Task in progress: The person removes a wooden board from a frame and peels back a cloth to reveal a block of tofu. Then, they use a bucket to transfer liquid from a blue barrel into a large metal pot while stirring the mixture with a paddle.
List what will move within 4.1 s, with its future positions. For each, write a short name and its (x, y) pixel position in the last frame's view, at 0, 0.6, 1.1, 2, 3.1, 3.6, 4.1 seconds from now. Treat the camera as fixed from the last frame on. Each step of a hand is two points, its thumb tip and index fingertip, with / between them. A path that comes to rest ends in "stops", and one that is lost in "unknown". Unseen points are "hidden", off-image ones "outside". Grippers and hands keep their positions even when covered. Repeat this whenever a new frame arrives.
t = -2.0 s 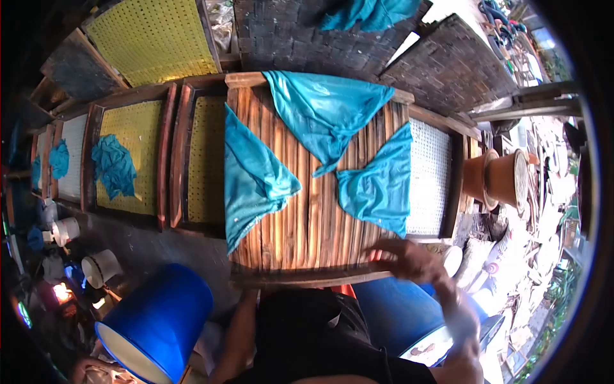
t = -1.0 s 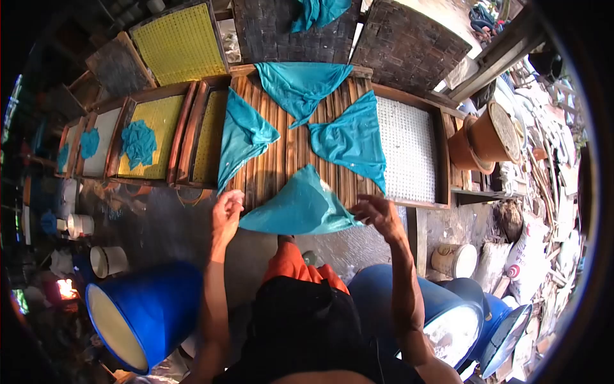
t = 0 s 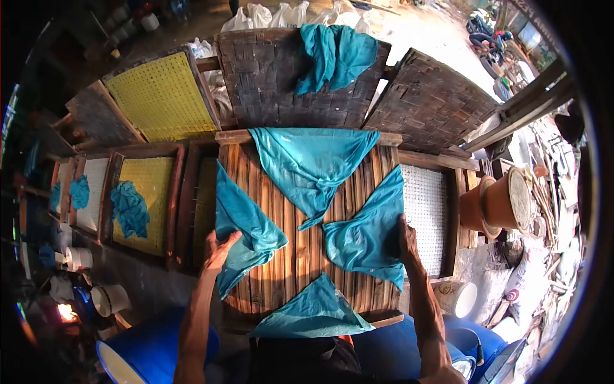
slatted bamboo tray: (309, 240) (392, 339) hidden hidden hidden hidden hidden
teal cloth: (313, 171) (341, 331) (460, 297) (358, 242) (362, 217) (371, 231) (371, 231)
plywood board: hidden hidden (320, 271) (270, 200) (280, 208) (286, 227) (281, 227)
left hand: (240, 233)/(222, 228) (171, 354)/(123, 317) (210, 235)/(197, 217) (195, 207)/(194, 190) (185, 279)/(178, 272) (194, 273)/(189, 266) (181, 264)/(177, 259)
right hand: (405, 214)/(397, 232) (548, 271)/(544, 230) (459, 267)/(432, 257) (369, 191)/(355, 193) (359, 216)/(363, 203) (362, 288)/(363, 279) (362, 286)/(366, 278)

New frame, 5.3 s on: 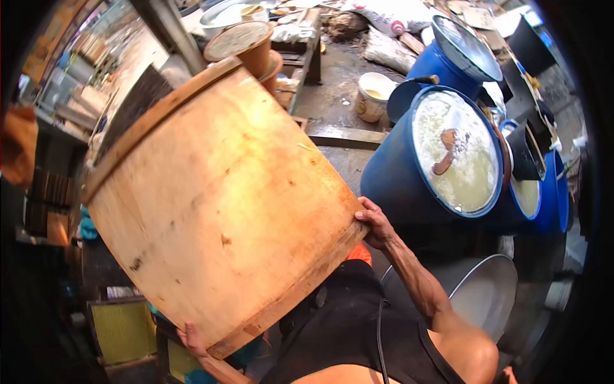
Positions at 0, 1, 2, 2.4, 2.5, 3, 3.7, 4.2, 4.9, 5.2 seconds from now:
teal cloth: (215, 217) (215, 217) (215, 217) (215, 217) (215, 217) (215, 217) (215, 217) (215, 217) (215, 217) (212, 290)
plywood board: (225, 206) (400, 27) (440, 90) (447, 101) (443, 104) (438, 101) (417, 67) hidden hidden hidden
left hand: (186, 321)/(181, 312) (359, 41)/(363, 36) (410, 92)/(415, 93) (425, 106)/(427, 106) (424, 110)/(427, 109) (426, 104)/(428, 104) (348, 86)/(345, 86) (295, 231)/(292, 229) (249, 363)/(248, 362) (233, 359)/(235, 359)
right hand: (355, 212)/(348, 203) (432, 76)/(436, 71) (420, 121)/(419, 117) (406, 106)/(406, 104) (406, 102)/(406, 100) (409, 101)/(407, 96) (399, 105)/(398, 93) (396, 113)/(387, 88) (286, 266)/(286, 263) (280, 287)/(281, 277)

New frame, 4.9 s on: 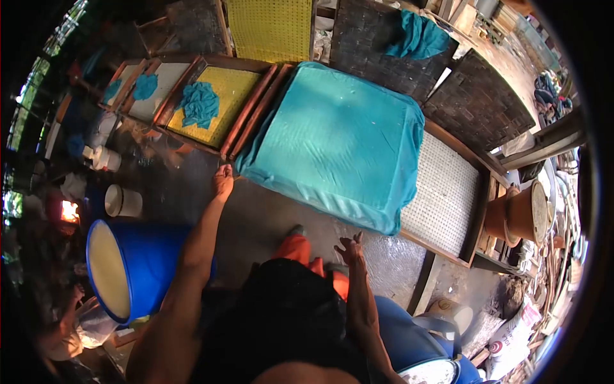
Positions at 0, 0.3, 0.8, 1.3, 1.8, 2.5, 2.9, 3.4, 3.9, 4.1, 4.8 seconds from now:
teal cloth: (336, 146) (334, 147) (327, 152) (315, 144) (326, 130) (356, 95) (395, 55) (425, 64) (437, 32) (465, 23) (519, 178)
left hand: (231, 168)/(231, 166) (239, 151)/(237, 153) (234, 155)/(234, 160) (221, 143)/(224, 152) (227, 101)/(227, 102) (302, 4)/(294, 0) outside (291, 52)/(290, 48) (287, 78)/(282, 74) (287, 76)/(282, 72) (303, 69)/(298, 65)
right hand: (349, 233)/(347, 230) (336, 229)/(341, 228) (334, 236)/(339, 228) (337, 215)/(341, 205) (386, 177)/(381, 172) (458, 153)/(448, 144) (446, 43)/(460, 42) (456, 11)/outside outside unknown

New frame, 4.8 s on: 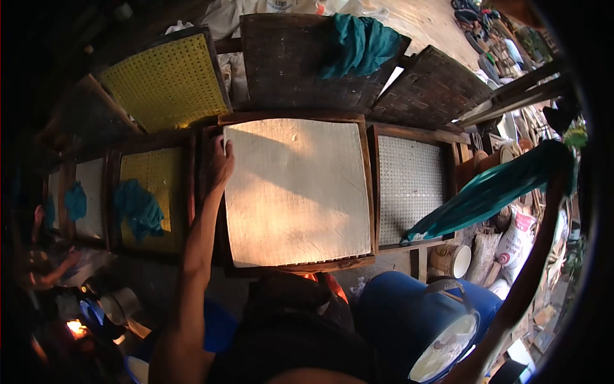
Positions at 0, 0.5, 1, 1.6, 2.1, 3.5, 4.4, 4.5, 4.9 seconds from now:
teal cloth: (494, 190) (422, 196) stops
left hand: (230, 139)/(221, 134) (264, 116)/(264, 110) (268, 119)/(268, 113) (270, 123)/(273, 118) (221, 127)/(217, 124) (221, 138)/(218, 130) (246, 305)/(237, 302) (265, 326)/(258, 324) (311, 354)/(313, 354)
right hand: (547, 162)/(550, 154) (323, 127)/(320, 115) (281, 118)/(278, 112) (285, 122)/(280, 118) (310, 118)/(305, 111) (307, 117)/(307, 116) (368, 240)/(373, 222) (372, 243)/(373, 223) (339, 247)/(329, 234)

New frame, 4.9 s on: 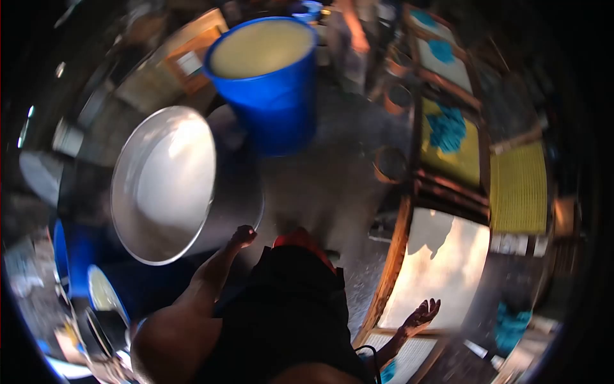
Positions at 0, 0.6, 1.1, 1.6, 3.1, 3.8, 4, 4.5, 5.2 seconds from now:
black bucket with wooden handle: (104, 333) (104, 333) (104, 333) (104, 333) (104, 333) (104, 333) (104, 341) (99, 336) (92, 322)
left hand: (255, 233)/(252, 234) (230, 252)/(231, 253) (246, 304)/(249, 303) (187, 371)/(188, 373) (201, 379)/(199, 382) (204, 375)/(202, 379) (206, 376)/(204, 379) (207, 377)/(204, 381) (206, 364)/(196, 373)
right hand: (425, 306)/(436, 299) (298, 241)/(295, 230) (294, 227)/(286, 220) (236, 273)/(231, 268) (118, 310)/(118, 305) (82, 328)/(79, 332) (97, 332)/(97, 343) (90, 328)/(90, 335) (92, 326)/(81, 320)

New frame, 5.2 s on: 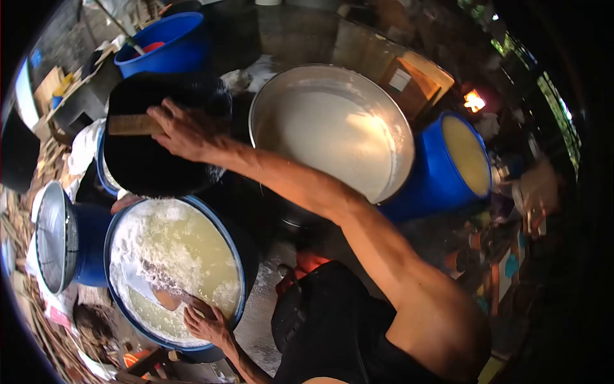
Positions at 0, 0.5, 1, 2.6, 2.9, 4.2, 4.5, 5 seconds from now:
black bucket with wooden handle: (168, 134) (283, 167) (412, 218) hidden hidden (251, 248) (267, 179) (153, 203)
left hand: (212, 307)/(188, 304) (209, 306)/(194, 303) (235, 278)/(208, 273) unknown
right hand: (156, 136)/(153, 108) (275, 166)/(290, 137) (418, 224)/(431, 205) unknown

